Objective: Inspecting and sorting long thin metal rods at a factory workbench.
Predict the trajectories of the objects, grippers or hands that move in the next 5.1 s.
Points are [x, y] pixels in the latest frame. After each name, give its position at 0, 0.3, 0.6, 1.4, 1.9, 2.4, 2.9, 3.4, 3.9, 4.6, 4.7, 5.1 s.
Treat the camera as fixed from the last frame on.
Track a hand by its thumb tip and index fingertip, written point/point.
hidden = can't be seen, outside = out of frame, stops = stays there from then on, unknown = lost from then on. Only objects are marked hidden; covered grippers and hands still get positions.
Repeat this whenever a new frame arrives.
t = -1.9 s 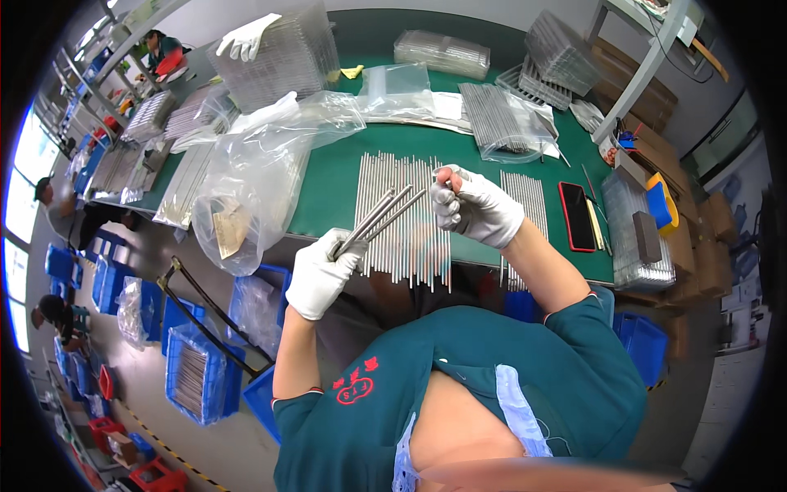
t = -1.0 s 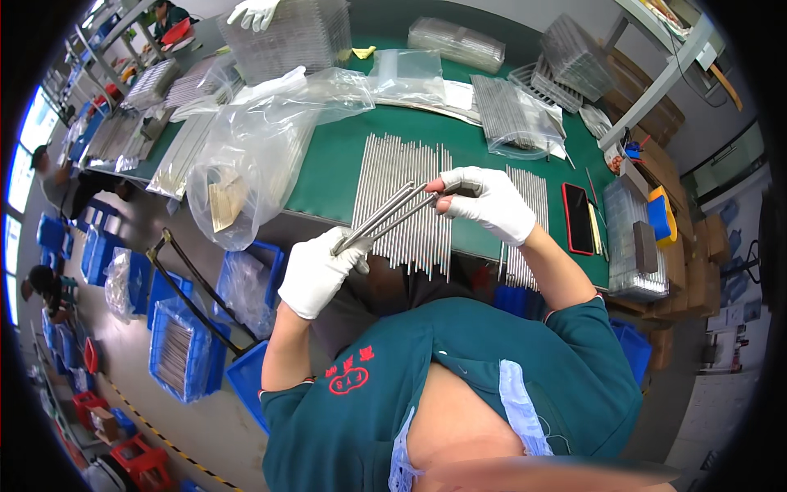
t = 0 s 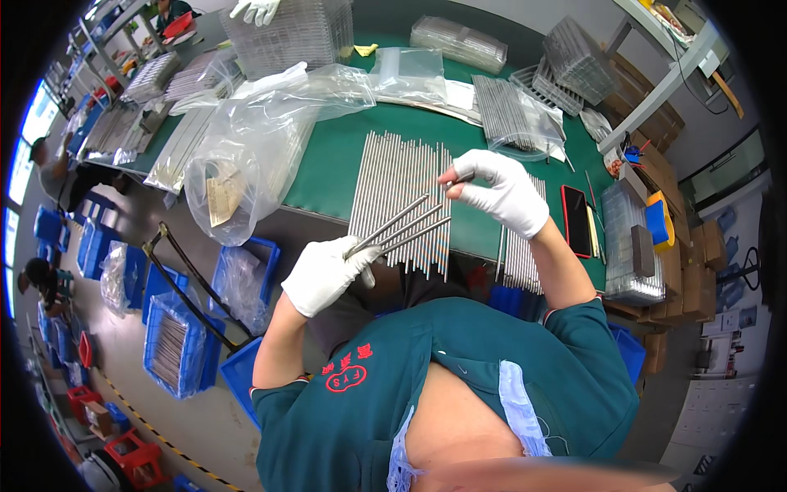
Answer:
small bunch of metal rods: [396, 229] [396, 224] [395, 224] [398, 228] [391, 229] [349, 159] [338, 188] hidden hidden hidden hidden hidden
large batch of metal rods: [401, 200] [401, 200] [401, 200] [401, 200] [401, 200] [401, 200] [401, 200] [402, 199] [399, 201] [404, 191] [383, 101] [354, 129]
small metal gauge tool: [459, 180] [445, 191] [447, 191] [444, 191] [509, 132] [472, 182] hidden hidden hidden hidden hidden hidden
left hand: [374, 251]/[373, 259] [373, 246]/[371, 256] [375, 244]/[372, 253] [378, 247]/[370, 263] [375, 249]/[368, 251] [358, 165]/[362, 157] [318, 207]/[342, 184] [385, 221]/[418, 203] [425, 243]/[442, 215] [430, 205]/[432, 191] [403, 115]/[396, 98] [376, 115]/[370, 107]
right hand: [450, 200]/[446, 188] [440, 205]/[433, 193] [439, 207]/[436, 194] [437, 206]/[432, 192] [490, 142]/[485, 137] [470, 180]/[466, 179] [458, 203]/[462, 196] [435, 183]/[437, 184] [438, 149]/[437, 152] [440, 173]/[436, 179] [438, 173]/[434, 178] [407, 188]/[405, 187]

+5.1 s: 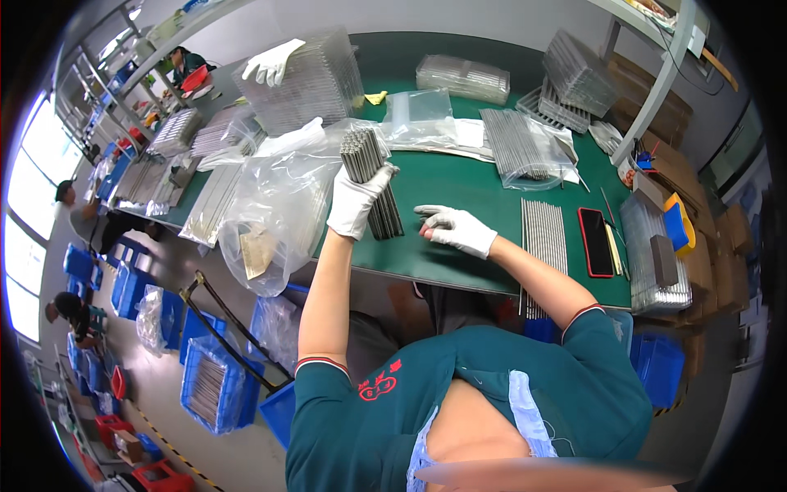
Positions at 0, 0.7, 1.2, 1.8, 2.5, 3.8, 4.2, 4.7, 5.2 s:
large batch of metal rods: [371, 184] [374, 201] [347, 213] [358, 222] [350, 219] stops
small bunch of metal rods: hidden hidden hidden hidden [392, 245] [407, 273] [397, 275] [399, 277] [411, 281]
small metal gauge tool: hidden hidden hidden hidden hidden [499, 218] [490, 236] [492, 248] [500, 237]
left hand: [390, 169]/[384, 161] [388, 210]/[379, 202] [374, 206]/[340, 185] [405, 235]/[379, 210] [364, 270]/[362, 265] [380, 321]/[376, 325] [367, 332]/[364, 331] [365, 332]/[362, 331] [372, 336]/[368, 336]
right hand: [428, 234]/[426, 232] [437, 222]/[430, 223] [424, 226]/[418, 231] [451, 251]/[450, 249] [420, 203]/[421, 201] [495, 222]/[490, 215] [483, 247]/[474, 235] [488, 264]/[481, 248] [497, 248]/[491, 233]

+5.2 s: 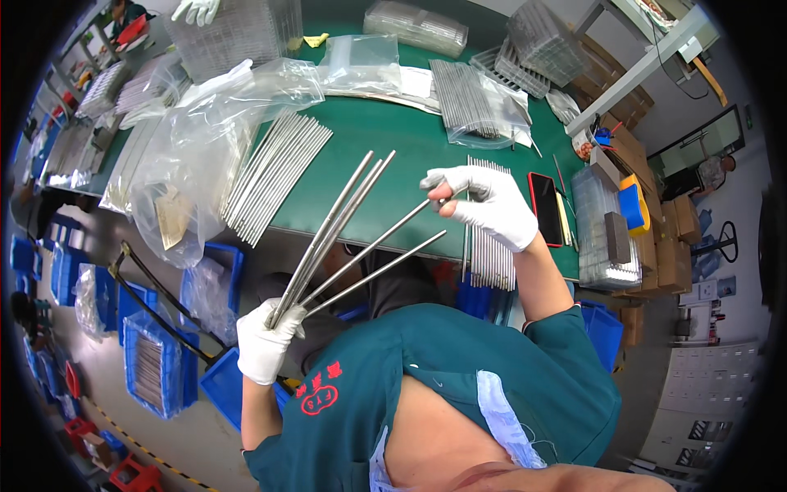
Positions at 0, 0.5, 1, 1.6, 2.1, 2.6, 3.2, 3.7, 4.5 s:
small bunch of metal rods: [342, 244] [350, 246] [367, 260] [370, 261] [373, 264] [377, 265] [388, 272] [389, 273] [367, 225]
small metal gauge tool: [448, 198] [448, 209] [449, 177] [457, 190] [475, 168] [449, 195] [439, 167] [453, 153] hidden
left hand: [300, 309]/[296, 309] [303, 308]/[300, 309] [310, 318]/[309, 319] [307, 315]/[307, 318] [310, 314]/[311, 320] [315, 312]/[318, 321] [322, 315]/[326, 327] [322, 315]/[329, 328] [332, 278]/[337, 280]
right hand: [444, 210]/[437, 192] [443, 227]/[437, 214] [441, 195]/[431, 174] [450, 204]/[439, 187] [471, 176]/[463, 165] [445, 213]/[435, 198] [433, 180]/[420, 163] [450, 167]/[443, 152] [503, 97]/[491, 92]

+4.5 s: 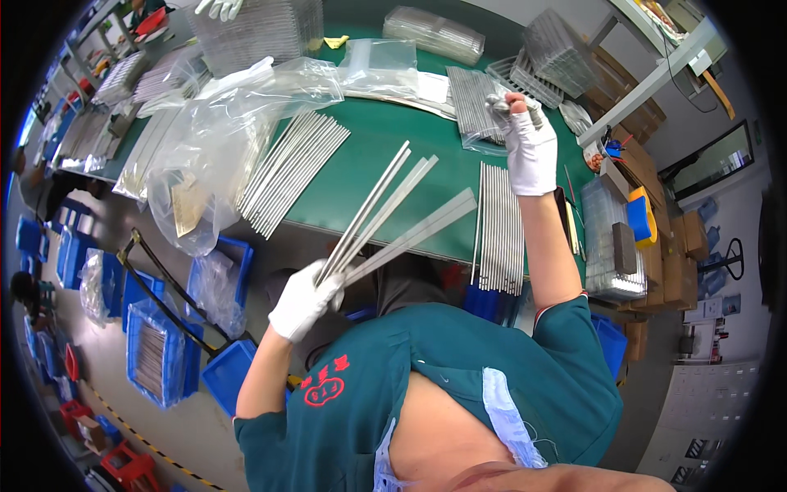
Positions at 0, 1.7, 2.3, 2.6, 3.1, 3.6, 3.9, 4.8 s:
small bunch of metal rods: hidden [318, 194] [322, 202] [325, 192] [332, 209] [333, 219] [336, 220] [363, 246]
small metal gauge tool: hidden hidden hidden hidden [422, 176] [432, 194] [434, 177] [435, 170]
left hand: [342, 274]/[347, 277] [309, 222]/[319, 240] [318, 226]/[331, 241] [313, 234]/[323, 248] [292, 276]/[294, 277] [293, 287]/[296, 291] [294, 287]/[296, 301] [305, 300]/[311, 311]
right hand: [515, 103]/[504, 98] [353, 206]/[356, 200] [359, 204]/[360, 198] [387, 173]/[386, 166] [423, 182]/[413, 169] [426, 211]/[415, 194] [429, 190]/[420, 171] [428, 182]/[418, 166]

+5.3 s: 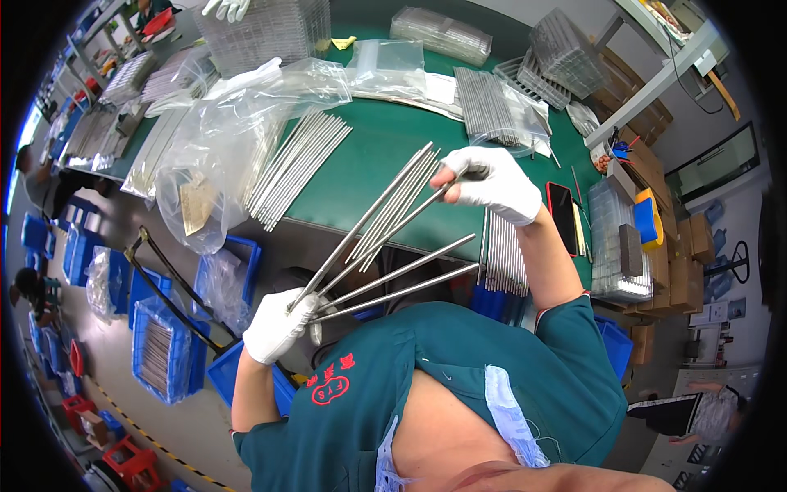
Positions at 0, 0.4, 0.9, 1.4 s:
small bunch of metal rods: [379, 248] [386, 263] stops
small metal gauge tool: [454, 181] [448, 148] [447, 165] [454, 155]
left hand: [317, 295]/[320, 309] [320, 301]/[331, 319] stops
right hand: [449, 190]/[442, 173] [439, 165]/[429, 150] [443, 184]/[437, 166] [449, 167]/[440, 152]

